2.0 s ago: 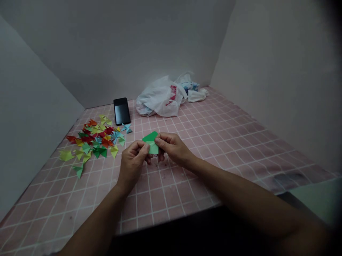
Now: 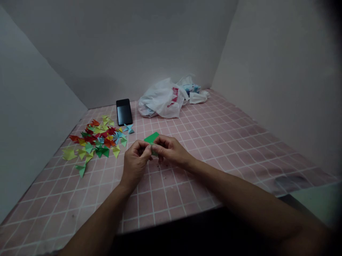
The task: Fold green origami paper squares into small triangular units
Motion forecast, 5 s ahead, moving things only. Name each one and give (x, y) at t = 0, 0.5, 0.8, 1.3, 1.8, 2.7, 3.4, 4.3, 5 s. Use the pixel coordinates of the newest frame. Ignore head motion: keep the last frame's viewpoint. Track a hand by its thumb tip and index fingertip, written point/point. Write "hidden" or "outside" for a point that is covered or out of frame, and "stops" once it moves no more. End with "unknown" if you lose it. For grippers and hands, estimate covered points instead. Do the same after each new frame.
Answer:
left hand: (153, 146)/(150, 149) (153, 146)/(151, 149) (151, 144)/(149, 147) (153, 145)/(147, 145) (154, 147)/(147, 144) (150, 147)/(149, 145) (152, 145)/(149, 146) (149, 142)/(148, 141) (151, 144)/(150, 144)
right hand: (150, 148)/(155, 149) (151, 151)/(156, 153) (151, 149)/(156, 149) (151, 148)/(156, 145) (153, 146)/(156, 143) (154, 147)/(157, 146) (155, 141)/(157, 141) (154, 142)/(157, 148) (154, 142)/(159, 149)

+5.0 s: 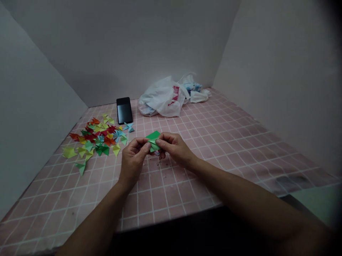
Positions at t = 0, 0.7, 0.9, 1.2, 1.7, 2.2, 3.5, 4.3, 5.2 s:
left hand: (151, 143)/(150, 143) (150, 143)/(150, 149) (150, 143)/(149, 150) (151, 142)/(152, 148) (154, 144)/(151, 146) (154, 144)/(151, 148) (154, 145)/(153, 148) stops

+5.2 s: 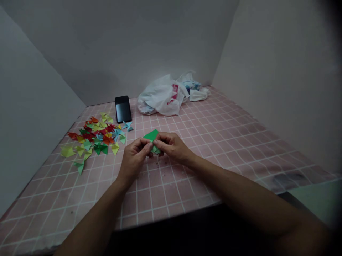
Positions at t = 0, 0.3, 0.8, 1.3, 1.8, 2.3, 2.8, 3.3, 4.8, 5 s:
light green origami paper: (154, 148) (153, 148) (150, 146) (153, 147) (149, 145) (149, 141) (149, 140) (151, 141) stops
left hand: (154, 144)/(152, 147) (151, 143)/(151, 149) (147, 140)/(147, 147) (150, 141)/(149, 147) (145, 140)/(146, 145) (146, 139)/(145, 144) (148, 140)/(146, 144) (150, 140)/(148, 147) (152, 142)/(149, 149) (152, 143)/(150, 148)
right hand: (152, 142)/(158, 149) (151, 143)/(156, 150) (150, 143)/(156, 149) (151, 140)/(155, 150) (150, 145)/(155, 149) (150, 144)/(156, 147) (151, 142)/(156, 144) (152, 144)/(157, 145) (153, 140)/(157, 138) (153, 140)/(157, 139)

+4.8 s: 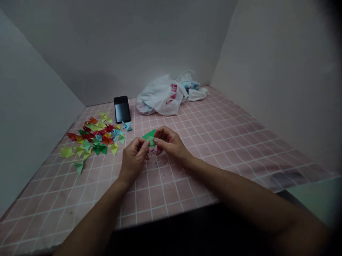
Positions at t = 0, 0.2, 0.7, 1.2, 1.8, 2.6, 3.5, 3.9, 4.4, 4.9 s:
right hand: (152, 140)/(155, 137) (151, 140)/(156, 138) (152, 141)/(154, 142) (152, 140)/(156, 142) (151, 139)/(155, 137) (148, 143)/(154, 147) (149, 144)/(155, 147) (148, 145)/(153, 146) (150, 142)/(155, 144) (150, 142)/(152, 145)

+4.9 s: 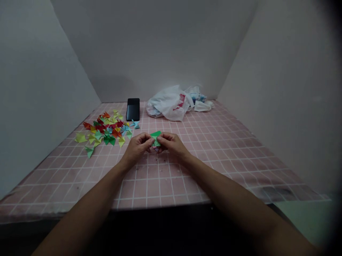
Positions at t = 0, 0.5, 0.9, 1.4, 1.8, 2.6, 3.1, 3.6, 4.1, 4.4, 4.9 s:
light green origami paper: (156, 141) (154, 142) (154, 142) (154, 143) (154, 143) (151, 143) (153, 141) (154, 140) (160, 136) (157, 133) (153, 137)
left hand: (157, 139)/(153, 143) (155, 137)/(153, 140) (156, 138)/(152, 141) (156, 138)/(152, 141) (156, 138)/(152, 141) (153, 137)/(149, 141) (154, 137)/(150, 141) (155, 137)/(151, 142) (152, 136)/(150, 136) (159, 138)/(159, 136) (158, 139)/(155, 143)
right hand: (156, 137)/(156, 142) (155, 138)/(155, 145) (155, 139)/(156, 146) (154, 139)/(158, 147) (154, 140)/(157, 147) (153, 144)/(157, 145) (151, 142)/(153, 146) (155, 139)/(156, 142) (159, 134)/(162, 140) (159, 135)/(157, 139) (157, 137)/(158, 132)

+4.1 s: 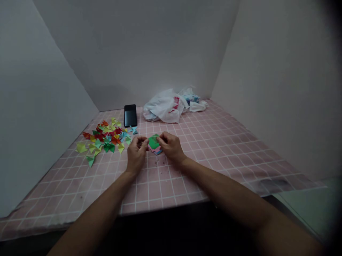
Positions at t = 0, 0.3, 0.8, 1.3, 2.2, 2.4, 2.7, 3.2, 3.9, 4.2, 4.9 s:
light green origami paper: (158, 139) (154, 137) (151, 141) (155, 143) stops
left hand: (150, 140)/(148, 140) (156, 142)/(156, 140) (155, 143)/(154, 147) (155, 144)/(152, 142) (151, 143)/(148, 140) (150, 143)/(147, 141) (151, 143)/(148, 140) (153, 143)/(150, 142) (150, 144)/(149, 143) (151, 144)/(150, 144) (152, 145)/(152, 144)
right hand: (156, 138)/(159, 143) (156, 139)/(155, 143) (154, 141)/(155, 136) (154, 141)/(156, 142) (155, 143)/(154, 141) (154, 144)/(153, 140) (154, 144)/(155, 140) (155, 142)/(156, 140) (155, 142)/(156, 141) (156, 138)/(156, 143) (154, 141)/(157, 145)

